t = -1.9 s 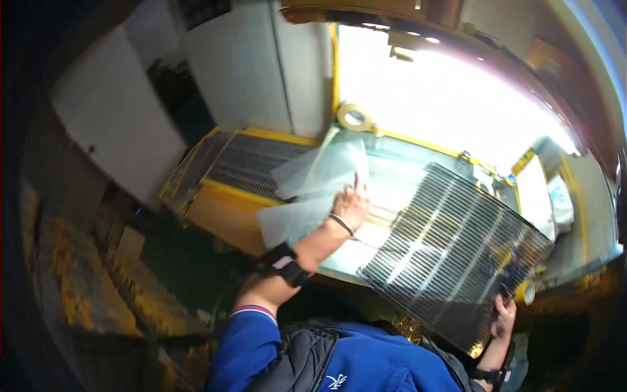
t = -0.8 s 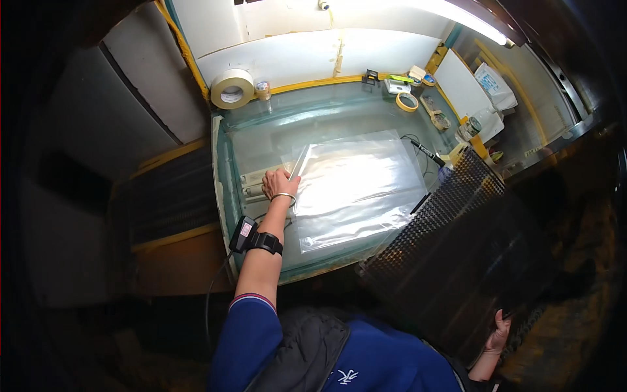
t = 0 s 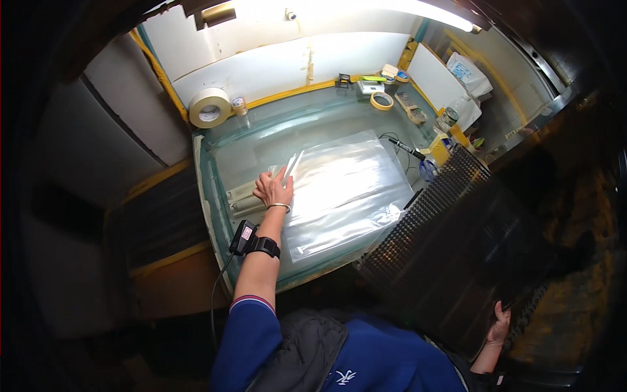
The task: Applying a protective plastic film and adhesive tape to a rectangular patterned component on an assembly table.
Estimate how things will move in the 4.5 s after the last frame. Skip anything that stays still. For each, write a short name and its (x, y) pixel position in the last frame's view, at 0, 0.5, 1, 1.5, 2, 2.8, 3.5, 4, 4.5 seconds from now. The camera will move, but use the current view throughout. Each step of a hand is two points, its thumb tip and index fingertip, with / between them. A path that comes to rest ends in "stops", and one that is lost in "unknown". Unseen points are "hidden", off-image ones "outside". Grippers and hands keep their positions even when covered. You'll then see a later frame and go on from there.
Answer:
clear plastic bag: (347, 193) (347, 157) (288, 187) (288, 178) (294, 194) (313, 206) (297, 227) (344, 228) (368, 227)
dark rectangular patterned sheet: (460, 250) (486, 245) (478, 234) (438, 229) (420, 229) (420, 260) (378, 239) (360, 233) (313, 197)
left hand: (289, 182)/(282, 169) (276, 114)/(286, 104) (174, 190)/(173, 188) (292, 209)/(275, 190) (331, 266)/(330, 260) (333, 251)/(323, 260) (330, 257)/(325, 247) (401, 262)/(400, 260) (436, 268)/(440, 261)
right hand: (500, 303)/(504, 292) (513, 307)/(513, 300) (507, 292)/(508, 285) (496, 280)/(498, 267) (490, 249)/(489, 235) (478, 259)/(473, 252) (426, 249)/(423, 245) (416, 245)/(412, 239) (347, 214)/(348, 203)

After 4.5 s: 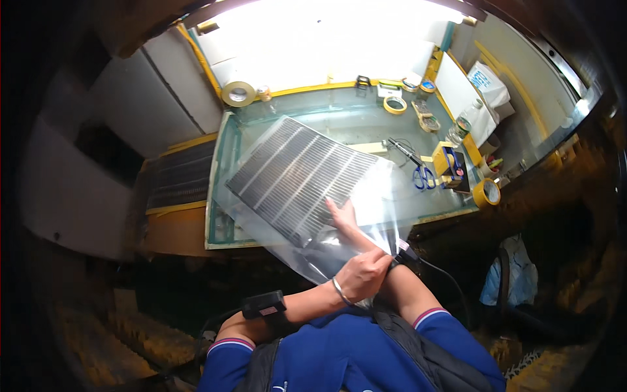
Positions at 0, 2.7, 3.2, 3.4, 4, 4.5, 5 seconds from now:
clear plastic bag: (313, 201) (271, 43) (301, 135) (326, 168) (314, 188) (303, 194) (303, 194)
dark rectangular patterned sheet: (299, 178) (218, 127) (276, 175) (295, 179) (287, 196) (275, 192) (275, 192)
left hand: (382, 267)/(388, 261) (196, 211)/(203, 185) (236, 239)/(239, 239) (219, 230)/(221, 231) (211, 217)/(206, 223) (203, 218)/(194, 199) (225, 234)/(212, 212)

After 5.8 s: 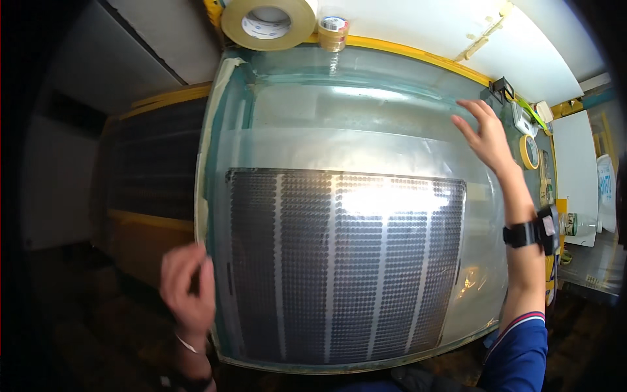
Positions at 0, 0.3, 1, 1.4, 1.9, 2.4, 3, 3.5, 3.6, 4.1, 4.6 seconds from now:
clear plastic bag: (362, 245) (370, 247) (365, 256) (364, 259) (372, 258) stops
left hand: (207, 263)/(204, 248) (260, 150)/(263, 111) (217, 155)/(223, 149) (369, 213)/(382, 161) (397, 217)/(397, 153) (394, 219)/(394, 156) unknown
right hand: (457, 117)/(464, 97) (465, 171)/(471, 137) (494, 184)/(493, 174) (491, 195)/(487, 184) (492, 197)/(485, 185) (487, 198)/(477, 183) (472, 190)/(473, 166) (476, 189)/(475, 166) (475, 187)/(474, 165) (480, 188)/(480, 166) (479, 188)/(481, 165)

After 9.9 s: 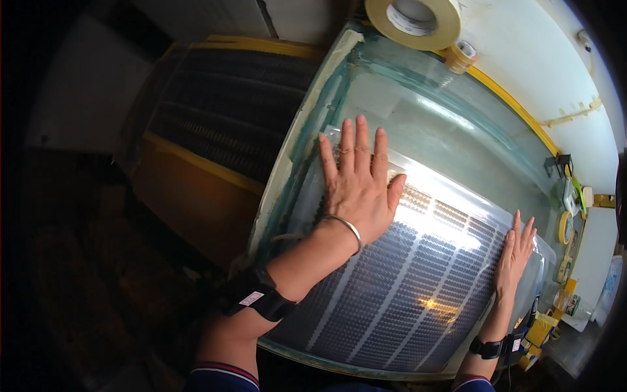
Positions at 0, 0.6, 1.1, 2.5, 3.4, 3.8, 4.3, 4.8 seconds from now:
small piece of tape: hidden hidden hidden (528, 346) (516, 354) (518, 268) (495, 232) (491, 230)
left hand: (401, 177)/(377, 131) (427, 203)/(440, 162) (481, 262)/(496, 232) (472, 239)/(486, 217) (467, 236)/(485, 213) (479, 251)/(494, 226) unknown

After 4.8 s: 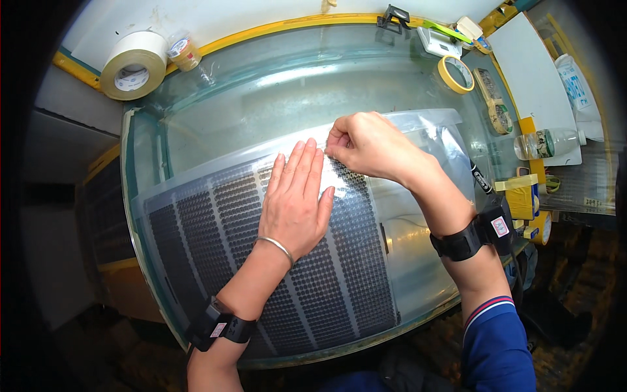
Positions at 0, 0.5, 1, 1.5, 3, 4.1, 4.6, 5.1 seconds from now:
small piece of tape: hidden hidden (525, 227) (528, 227) (160, 221) (173, 236) (199, 244) (184, 244)
left hand: (331, 189)/(319, 150) (334, 186)/(335, 145) (309, 178)/(312, 144) unknown
right hand: (334, 146)/(339, 141) (479, 184)/(484, 184) (527, 229)/(527, 221) (527, 234)/(528, 230) (186, 244)/(171, 238) (180, 233)/(175, 218) (210, 234)/(209, 217) (192, 237)/(186, 213)

